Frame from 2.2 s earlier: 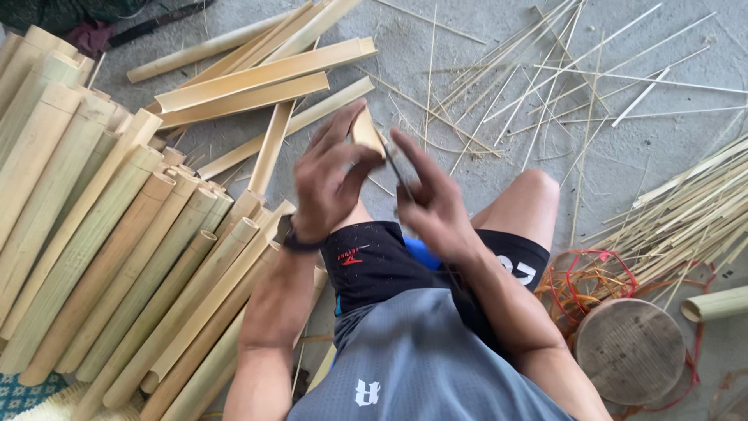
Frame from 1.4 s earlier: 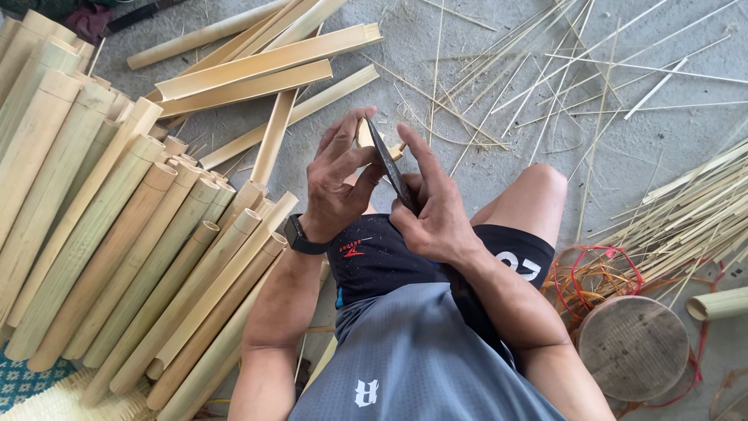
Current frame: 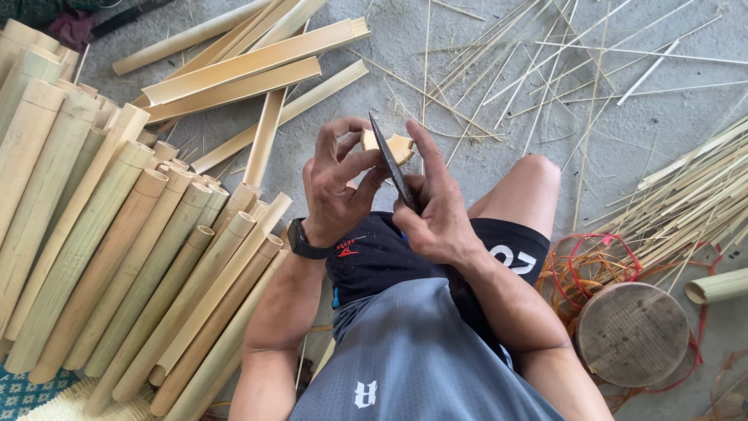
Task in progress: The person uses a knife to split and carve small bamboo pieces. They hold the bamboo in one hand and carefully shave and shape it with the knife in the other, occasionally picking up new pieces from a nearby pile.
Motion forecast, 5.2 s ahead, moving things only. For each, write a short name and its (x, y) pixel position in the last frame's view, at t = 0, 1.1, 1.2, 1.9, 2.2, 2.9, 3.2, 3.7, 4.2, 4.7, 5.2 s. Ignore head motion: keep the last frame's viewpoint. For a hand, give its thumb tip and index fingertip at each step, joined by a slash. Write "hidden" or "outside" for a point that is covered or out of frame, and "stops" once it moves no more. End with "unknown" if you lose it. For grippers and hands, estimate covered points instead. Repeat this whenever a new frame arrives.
long dark knife: (414, 207) (420, 188) (424, 189) (417, 208) (419, 217) (407, 178) (407, 176) (418, 214) (433, 238) (412, 181) (420, 206)
half-split bamboo piece: (388, 146) (388, 142) (399, 149) (399, 144) (400, 151) (390, 137) (390, 136) (404, 147) (404, 158) (404, 133) (407, 143)
left hand: (393, 161)/(388, 148) (390, 165)/(386, 152) (392, 168)/(391, 156) (394, 167)/(393, 149) (394, 176)/(392, 161) (384, 153)/(375, 143) (379, 153)/(373, 139) (392, 175)/(392, 160) (398, 195)/(395, 185) (392, 157)/(382, 146) (391, 170)/(385, 161)
right hand: (409, 209)/(419, 121) (406, 190)/(411, 109) (407, 191)/(416, 107) (414, 205)/(430, 122) (412, 219)/(427, 126) (391, 173)/(403, 95) (399, 180)/(406, 100) (411, 215)/(440, 126) (411, 221)/(425, 112) (401, 189)/(423, 100) (412, 207)/(425, 118)

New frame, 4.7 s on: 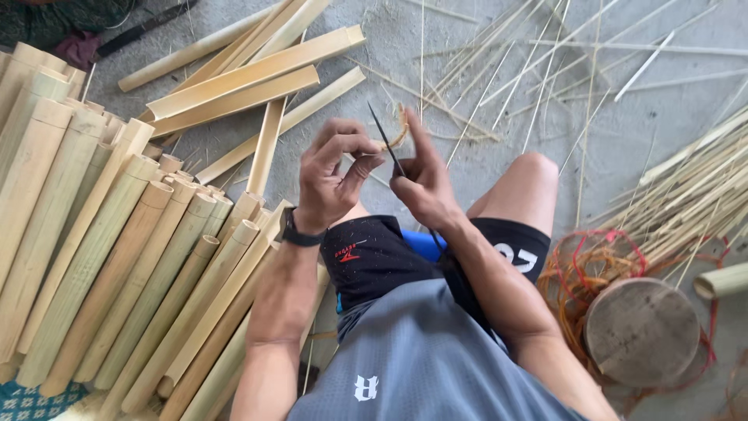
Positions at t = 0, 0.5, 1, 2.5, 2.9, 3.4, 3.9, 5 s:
long dark knife: (407, 181) (416, 205) (415, 210) (416, 203) (412, 203) (412, 206) (410, 200) (412, 198)
half-split bamboo piece: (395, 134) (399, 145) (403, 142) (401, 133) (400, 134) (398, 136) (391, 135) (384, 117)
left hand: (385, 158)/(374, 148) (385, 171)/(379, 163) (391, 168)/(390, 154) (386, 163)/(386, 153) (386, 163)/(385, 149) (386, 165)/(383, 151) (378, 161)/(378, 153) (377, 151)/(371, 143)
right hand: (396, 190)/(413, 104) (408, 207)/(416, 121) (407, 204)/(431, 119) (405, 198)/(427, 109) (406, 201)/(422, 113) (404, 203)/(417, 115) (397, 200)/(407, 111) (404, 202)/(410, 112)

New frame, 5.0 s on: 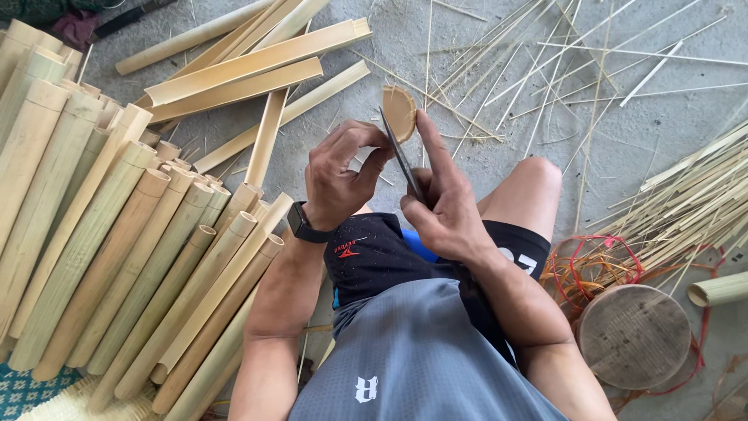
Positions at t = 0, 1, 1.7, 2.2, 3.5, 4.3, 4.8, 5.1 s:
long dark knife: (422, 201) (429, 216) (427, 199) (425, 203) (424, 185) (434, 212) (472, 230) (476, 226)
half-split bamboo piece: (399, 115) (401, 112) (395, 109) (399, 111) (396, 105) (333, 102) (171, 116) hidden
thin bamboo strip: hidden hidden hidden hidden hidden (311, 157) (172, 181) (302, 141)
left hand: (388, 150)/(383, 142) (380, 152)/(382, 150) (395, 144)/(386, 136) (394, 148)/(388, 139) (357, 147)/(337, 119) (333, 142)/(327, 140) (29, 173)/(67, 170) unknown
right hand: (414, 205)/(426, 111) (412, 207)/(422, 102) (415, 202)/(424, 108) (420, 206)/(434, 112) (408, 194)/(432, 100) (413, 182)/(427, 135) (446, 186)/(459, 153) (450, 191)/(461, 161)

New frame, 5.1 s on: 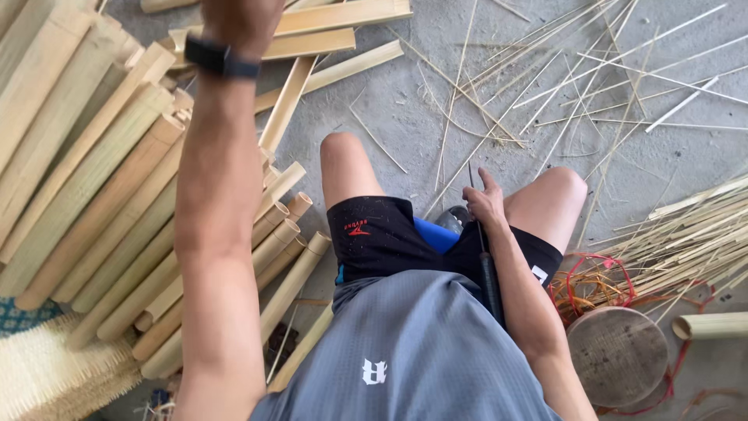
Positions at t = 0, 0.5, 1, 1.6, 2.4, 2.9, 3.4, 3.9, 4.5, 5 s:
long dark knife: (482, 232) (476, 243) (485, 234) (500, 225) (495, 236) (486, 234) (501, 204) (448, 192) stops
half-split bamboo piece: (251, 219) (251, 219) (251, 219) (251, 219) (251, 47) (319, 68) (403, 93) (413, 133) (426, 135) (426, 136)
thin bamboo strip: (388, 109) (561, 89) hidden hidden hidden (606, 139) stops
right hand: (463, 193)/(478, 166) (455, 193)/(466, 173) (456, 190)/(461, 171) (467, 189)/(464, 174) (461, 201)/(466, 190) (466, 197)/(475, 166) (495, 184)/(481, 133) (434, 185)/(445, 117) (436, 187)/(436, 113) (441, 193)/(451, 128)

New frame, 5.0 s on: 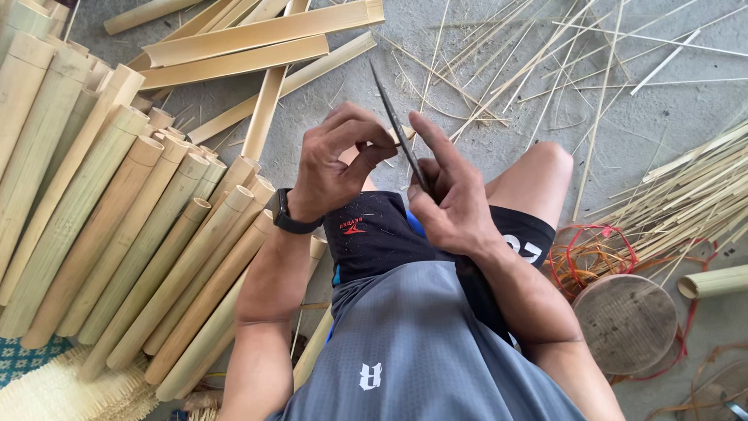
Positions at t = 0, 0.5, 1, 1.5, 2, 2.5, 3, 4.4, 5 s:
long dark knife: (425, 189) (422, 202) (425, 212) (419, 175) (425, 186) (427, 196) (419, 170) (428, 176) (429, 193)
half-split bamboo piece: (397, 136) (397, 138) (403, 141) (409, 135) (414, 130) (416, 130) (417, 127) (418, 120) (423, 118)
left hand: (389, 148)/(391, 140) (393, 157)/(400, 136) (398, 163)/(403, 143) (397, 145)/(393, 135) (399, 142)/(400, 136) (407, 143)/(411, 129) (406, 139)/(399, 130) (403, 141)/(400, 135) (406, 142)/(411, 124)
right hand: (422, 194)/(424, 123) (415, 203)/(423, 116) (415, 207)/(421, 119) (406, 182)/(411, 105) (420, 187)/(435, 107) (415, 183)/(437, 102) (410, 173)/(426, 94) (422, 184)/(432, 108) (425, 191)/(453, 97)

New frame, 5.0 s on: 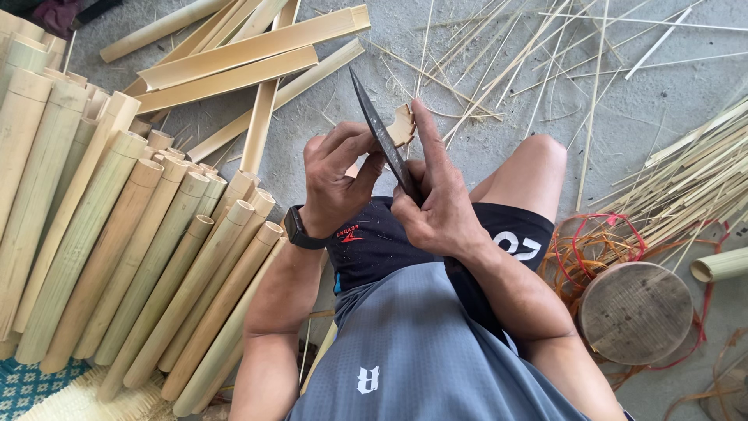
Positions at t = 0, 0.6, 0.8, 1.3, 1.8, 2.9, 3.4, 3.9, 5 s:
long dark knife: (416, 199) (410, 176) (412, 168) (419, 197) (432, 190) (471, 218) (474, 224) (468, 204) (479, 208)
half-split bamboo piece: (401, 127) (398, 122) (397, 112) (405, 119) (413, 113) hidden hidden hidden hidden
hollow bamboo tube: hidden hidden hidden hidden hidden (243, 372) (243, 372) (243, 372) (166, 241)
left hand: (389, 150)/(390, 133) (393, 149)/(384, 141) (387, 139)/(380, 131) (391, 149)/(393, 136) (404, 136)/(401, 124) unknown
right hand: (413, 197)/(432, 103) (402, 184)/(411, 94) (409, 176)/(417, 102) (412, 193)/(433, 100) (415, 178)/(430, 94) (443, 169)/(458, 143) (435, 173)/(437, 175) (426, 168)/(430, 172) (442, 171)/(435, 165)

